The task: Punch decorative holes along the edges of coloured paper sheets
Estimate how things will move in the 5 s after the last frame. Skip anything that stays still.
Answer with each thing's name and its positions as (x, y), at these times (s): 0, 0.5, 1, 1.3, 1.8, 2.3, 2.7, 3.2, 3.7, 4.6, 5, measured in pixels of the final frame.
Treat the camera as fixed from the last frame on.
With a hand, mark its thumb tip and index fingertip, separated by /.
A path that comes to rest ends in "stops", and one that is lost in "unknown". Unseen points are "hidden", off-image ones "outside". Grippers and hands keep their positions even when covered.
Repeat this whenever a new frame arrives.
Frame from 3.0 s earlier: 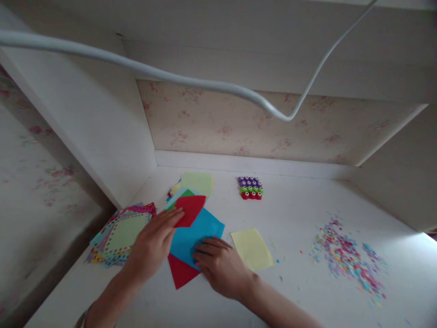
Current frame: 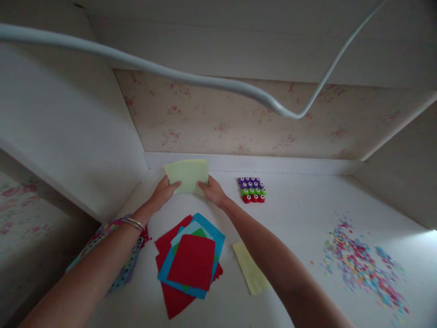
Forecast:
paper stack with pale green top sheet: (187, 176) (179, 186) (171, 186) (166, 186) stops
yellow paper sheet: (251, 271) (251, 271) (251, 271) (251, 271) (265, 263) (265, 264) (265, 263) (272, 269) (272, 269) (283, 257) (285, 256)
red craft punch: (262, 198) (262, 198) (262, 198) (262, 198) (262, 198) (263, 200) (280, 232) (282, 240) (266, 231) (259, 237) (259, 238)
left hand: (183, 182)/(181, 174) (169, 190)/(169, 181) unknown

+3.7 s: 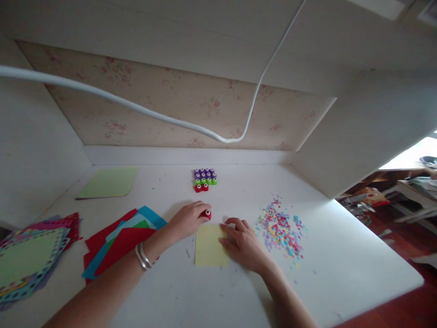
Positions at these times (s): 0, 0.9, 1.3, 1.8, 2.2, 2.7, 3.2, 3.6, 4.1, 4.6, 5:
yellow paper sheet: (212, 245) (221, 235) (222, 232) (220, 237) (219, 237) (215, 239) (213, 233) stops
red craft punch: (206, 214) (198, 220) stops
left hand: (207, 218)/(213, 213) (198, 224)/(200, 218) (198, 225)/(201, 218) (198, 225)/(201, 219) (198, 226)/(202, 220) (199, 227)/(202, 220) (195, 227)/(199, 220) (195, 227)/(199, 219) (195, 226)/(199, 219) (195, 227)/(199, 219) (198, 217)/(199, 214)
right hand: (224, 240)/(219, 229) (229, 227)/(227, 217) (230, 225)/(228, 215) (226, 227)/(225, 217) (227, 228)/(226, 218) (224, 231)/(222, 220) (217, 240)/(210, 231) stops

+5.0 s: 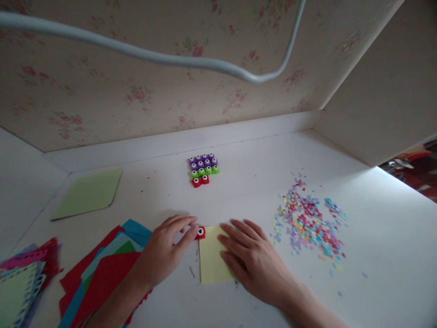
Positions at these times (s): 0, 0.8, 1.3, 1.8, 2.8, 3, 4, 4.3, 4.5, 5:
yellow paper sheet: (217, 254) (217, 254) (217, 254) (217, 254) (217, 254) (217, 254) (223, 249) (230, 244) (228, 246) (221, 251)
red craft punch: (201, 232) (202, 233) (199, 231) (186, 233) (266, 202) (261, 197) stops
red craft punch: (196, 182) (196, 182) (196, 182) (196, 182) (196, 182) (196, 182) (194, 193) (183, 217) (189, 231) (191, 234)
left hand: (196, 229)/(198, 221) (204, 225)/(199, 234) (202, 236)/(206, 228) (186, 243)/(185, 228) (211, 264)/(218, 260) (211, 263)/(219, 259) (189, 200)/(196, 196) (183, 223)/(185, 217) (188, 238)/(189, 226) (190, 244)/(190, 231)
right hand: (227, 254)/(216, 240) (228, 256)/(217, 243) (230, 256)/(219, 242) (230, 254)/(221, 236) (270, 204)/(266, 200) (264, 200)/(261, 194) (229, 237)/(226, 225) (232, 233)/(234, 212) (228, 237)/(229, 220) (224, 240)/(225, 222)

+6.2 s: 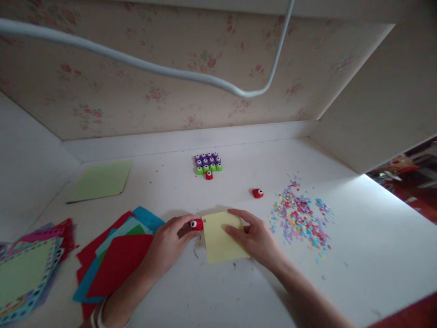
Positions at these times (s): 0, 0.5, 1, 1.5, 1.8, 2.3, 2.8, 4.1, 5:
red craft punch: (196, 224) (199, 227) (202, 229) (203, 230) (203, 230) (201, 229) (204, 231) (218, 239) (265, 192)
left hand: (196, 229)/(196, 218) (200, 234)/(201, 222) (199, 237)/(202, 226) (199, 237)/(202, 225) (199, 234)/(202, 225) (198, 233)/(199, 219) (203, 223)/(200, 231) (207, 244)/(212, 230) (201, 225)/(209, 222)
right hand: (226, 225)/(227, 213) (226, 232)/(222, 217) (221, 243)/(216, 230) (221, 243)/(214, 229) (221, 244)/(214, 229) (218, 240)/(214, 228) (220, 244)/(215, 231) (227, 241)/(216, 235) (272, 193)/(273, 187)

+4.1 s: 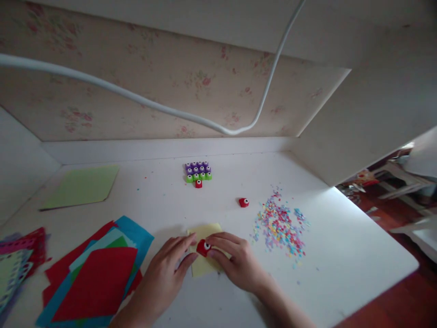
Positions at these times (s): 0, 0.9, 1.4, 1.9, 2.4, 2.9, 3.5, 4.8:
yellow paper sheet: (206, 250) (206, 250) (206, 250) (219, 239) (215, 240) (214, 242) (214, 244) (207, 248)
red craft punch: (203, 248) (251, 201) stops
red craft punch: (199, 184) (199, 184) (199, 186) (183, 219) (186, 228) (189, 231) (189, 232) (193, 242)
left hand: (193, 253)/(199, 239) (189, 234)/(196, 231) (189, 191)/(200, 187) (184, 223)/(189, 217) (185, 234)/(187, 224) (187, 237)/(190, 226) (187, 238)/(190, 227) (191, 245)/(194, 236)
right hand: (212, 250)/(203, 243) (256, 203)/(257, 197) (216, 238)/(214, 225) (225, 226)/(224, 215) (219, 228)/(216, 226) (218, 230)/(216, 227) (218, 231)/(216, 229) (214, 245)/(207, 234)

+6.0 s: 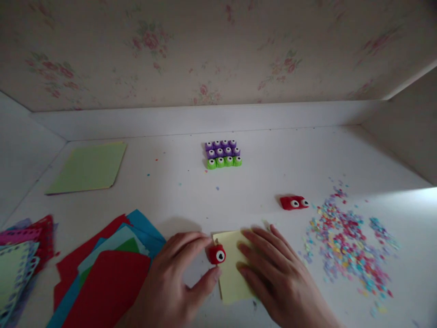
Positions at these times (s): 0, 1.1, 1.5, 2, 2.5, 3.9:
red craft punch: (218, 254) (217, 258) (209, 256) (217, 284) (328, 225) (324, 212)
left hand: (214, 263)/(214, 241) (213, 263)/(216, 248) (209, 265)/(214, 250) (212, 297)/(212, 267) (228, 297)/(233, 286) (231, 303)/(237, 304)
right hand: (248, 269)/(239, 249) (250, 276)/(240, 257) (251, 277)/(242, 258) (251, 305)/(240, 270) (338, 243)/(332, 223) (335, 216)/(324, 201)

